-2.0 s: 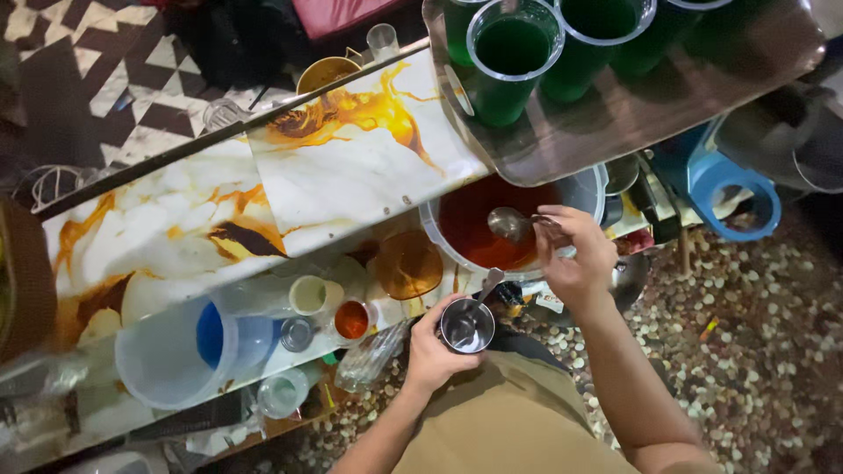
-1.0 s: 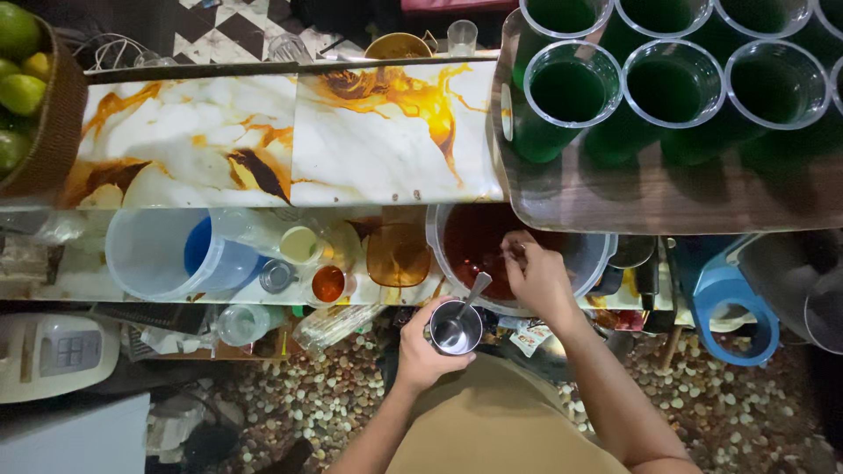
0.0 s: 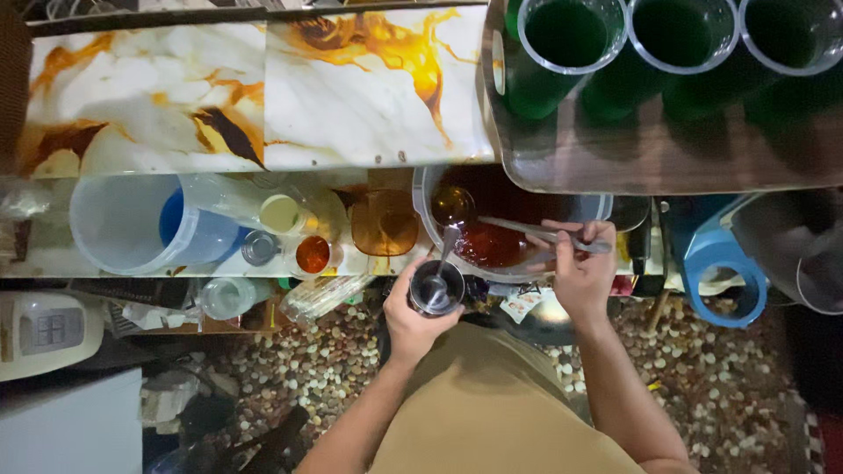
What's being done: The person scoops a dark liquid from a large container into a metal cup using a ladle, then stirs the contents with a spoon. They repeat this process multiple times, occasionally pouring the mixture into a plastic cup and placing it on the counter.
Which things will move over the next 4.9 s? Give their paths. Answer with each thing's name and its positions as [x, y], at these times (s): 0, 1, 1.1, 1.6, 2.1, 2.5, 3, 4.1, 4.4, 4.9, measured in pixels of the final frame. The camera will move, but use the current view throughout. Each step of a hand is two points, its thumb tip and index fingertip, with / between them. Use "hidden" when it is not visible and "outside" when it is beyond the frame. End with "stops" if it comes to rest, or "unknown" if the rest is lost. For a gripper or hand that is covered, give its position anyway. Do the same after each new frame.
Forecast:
long-handled metal ladle: [514, 225] [519, 240] [519, 248] [535, 278] [538, 318] [475, 348] [442, 353] [422, 376] [519, 317] [487, 215]
small metal cup: [436, 290] [431, 287] [430, 288] [421, 292] [409, 297] [388, 311] [372, 318] [387, 311] [409, 301] [421, 286]
metal spoon: [444, 258] [435, 258] [435, 259] [428, 265] [416, 269] [405, 252] [385, 259] [398, 265] [418, 273] [428, 258]
left hand: [460, 308]/[427, 260] [459, 301]/[421, 260] [457, 302]/[420, 260] [449, 309]/[414, 264] [436, 313]/[402, 270] [424, 319]/[387, 277] [404, 324]/[368, 286] [411, 328]/[377, 282] [434, 322]/[401, 272] [448, 304]/[414, 258]
right hand: [563, 234]/[582, 234] [582, 261]/[609, 264] [582, 270]/[607, 273] [609, 317]/[639, 329] [627, 362]/[663, 377] [557, 379]/[593, 391] [508, 394]/[535, 404] outside [594, 452]/[619, 447] [512, 271]/[497, 266]

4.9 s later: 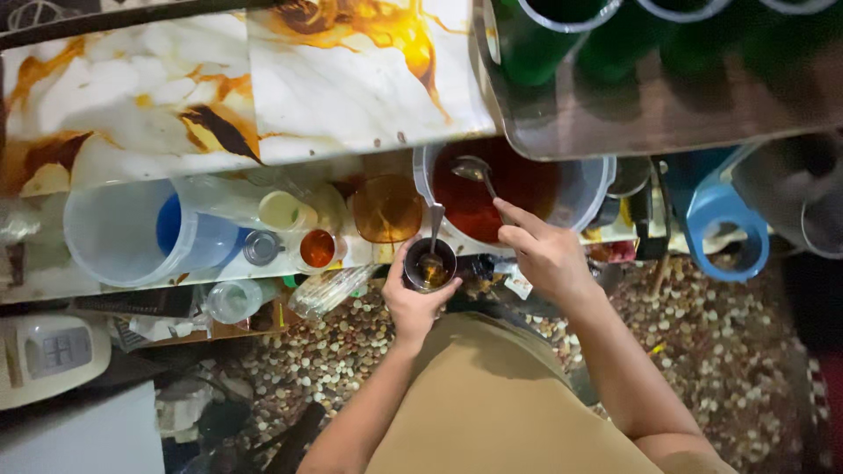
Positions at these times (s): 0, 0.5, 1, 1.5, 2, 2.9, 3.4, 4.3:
long-handled metal ladle: [490, 186] [500, 192] [505, 193] [504, 196] [506, 218] [508, 232] [519, 236] [535, 275]
small metal cup: [429, 265] [429, 247] [430, 248] [432, 256] [436, 267] [437, 269] [436, 268] [418, 275]
left hand: [458, 280]/[420, 237] [458, 258]/[416, 223] [460, 259]/[417, 224] [459, 272]/[420, 229] [463, 287]/[424, 240] [461, 291]/[426, 241] [462, 289]/[427, 242] [446, 292]/[409, 251]
right hand: [519, 240]/[505, 236] [507, 203]/[509, 194] [508, 193]/[519, 195] [554, 208]/[573, 211] [558, 242]/[577, 247] [554, 267]/[572, 276] [580, 281]/[607, 290] [632, 334]/[665, 348]

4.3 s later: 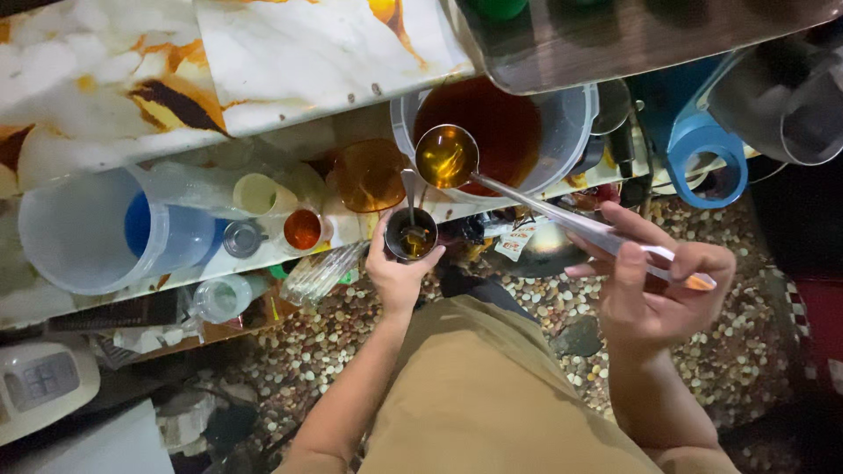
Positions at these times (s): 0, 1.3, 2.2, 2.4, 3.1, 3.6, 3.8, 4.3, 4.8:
long-handled metal ladle: [533, 203] [419, 265] [399, 186] [408, 154] [385, 164] [392, 147] [390, 155] stops
small metal cup: [411, 234] [353, 264] [337, 239] [345, 246] [380, 232] [385, 237] [380, 239] [323, 274] [270, 297]
metal spoon: [411, 201] hidden [328, 209] [336, 215] [375, 204] [382, 206] [379, 209] [329, 256] [276, 298]
left hand: [442, 247]/[398, 211] [384, 263]/[343, 245] [371, 242]/[317, 224] [376, 249]/[328, 230] [409, 239]/[365, 213] [413, 245]/[368, 215] [408, 253]/[371, 213] [342, 296]/[324, 243] [291, 313]/[264, 268]
right hand: [638, 241]/[672, 250] [505, 312]/[543, 329] [498, 229]/[529, 241] [457, 181]/[474, 186] [384, 154]/[375, 145] [396, 141]/[393, 116] [415, 161]/[412, 143] [348, 263]/[339, 250] [295, 305]/[277, 295]

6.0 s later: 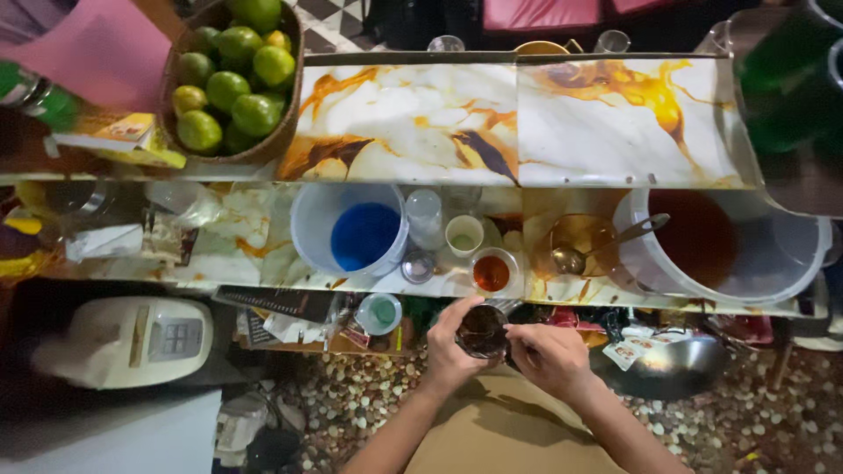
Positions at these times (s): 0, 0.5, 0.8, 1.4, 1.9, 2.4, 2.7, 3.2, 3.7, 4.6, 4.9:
small metal cup: [481, 332] [466, 325] [474, 321] [478, 312] [474, 316] [472, 320] [471, 319] [474, 315] stops
metal spoon: [502, 334] [484, 325] [490, 319] [498, 313] [490, 312] [486, 318] [488, 316] [490, 309] [495, 307] [495, 308] [502, 306]
left hand: [498, 349]/[477, 300] [478, 336]/[459, 290] [490, 337]/[467, 289] [502, 331]/[470, 282] [498, 331]/[466, 285] [493, 336]/[462, 289] [489, 337]/[463, 289] [496, 331]/[464, 283] [501, 329]/[468, 278] [498, 335]/[471, 285] [502, 335]/[472, 283]
right hand: [515, 338]/[513, 333] [495, 332]/[492, 321] [502, 323]/[497, 316] [504, 320]/[499, 313] [501, 321]/[495, 310] [495, 323]/[487, 314] [496, 323]/[489, 313] [504, 317]/[496, 307] [508, 312]/[497, 302] [509, 311]/[501, 303] [516, 307]/[510, 301]

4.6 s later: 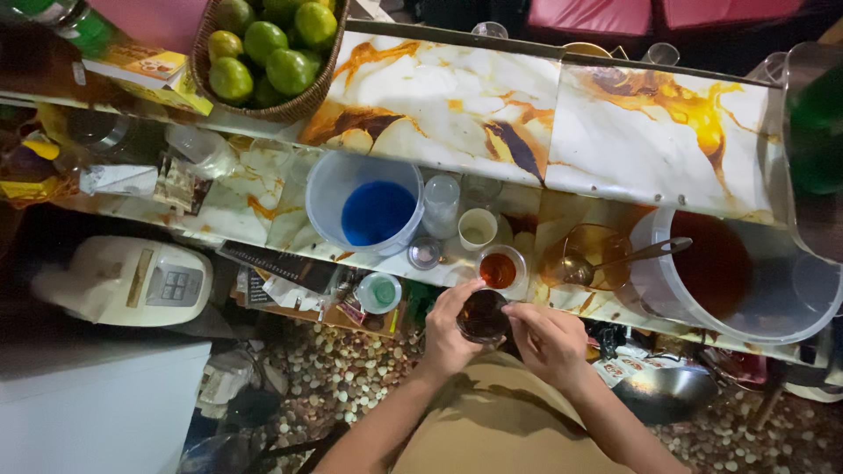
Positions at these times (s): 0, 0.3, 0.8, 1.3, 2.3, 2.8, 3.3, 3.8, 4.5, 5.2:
small metal cup: [482, 316] [485, 314] [484, 317] [459, 324] [446, 320] [446, 321] [437, 323] [442, 318] [446, 298] [438, 300]
metal spoon: [502, 311] [509, 309] [501, 320] [480, 321] [468, 315] [463, 320] [455, 319] [458, 321] [475, 314] [477, 313]
left hand: [499, 337]/[479, 283] [502, 338]/[481, 281] [504, 342]/[483, 284] [475, 346]/[458, 290] [467, 340]/[442, 287] [469, 338]/[443, 287] [457, 344]/[435, 292] [458, 337]/[439, 285] [469, 315]/[439, 270] [462, 318]/[433, 272]
right hand: [515, 315]/[509, 306] [522, 312]/[519, 305] [515, 320]/[510, 313] [494, 326]/[489, 320] [477, 319]/[472, 313] [474, 324]/[468, 315] [466, 323]/[460, 316] [469, 326]/[465, 319] [506, 348]/[505, 339] [514, 329]/[508, 324]

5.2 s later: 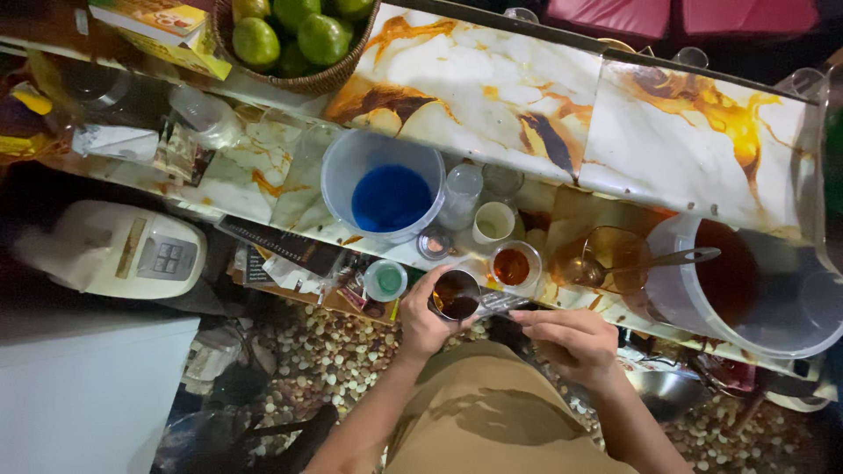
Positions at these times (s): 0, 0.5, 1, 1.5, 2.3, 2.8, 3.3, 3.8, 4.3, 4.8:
small metal cup: [453, 295] [443, 309] [458, 303] [487, 292] [488, 278] [487, 275] [485, 271] [482, 270] [479, 268] [483, 263]
metal spoon: [498, 312] [526, 312] [560, 301] [600, 292] [606, 285] [601, 286] [593, 287] stops
left hand: [476, 314]/[451, 266] [462, 331]/[443, 279] [481, 324]/[447, 280] [500, 310]/[480, 265] [500, 299]/[494, 255] [496, 298]/[500, 253] [499, 297]/[502, 253] [493, 294]/[503, 251] [484, 285]/[507, 249] [486, 273]/[519, 246]
right hand: [535, 330]/[531, 326] [569, 341]/[566, 342] [618, 336]/[624, 340] [659, 324]/[670, 326] [642, 306]/[651, 305] [628, 310]/[635, 309] [619, 311]/[628, 306] [617, 307]/[625, 303] stops

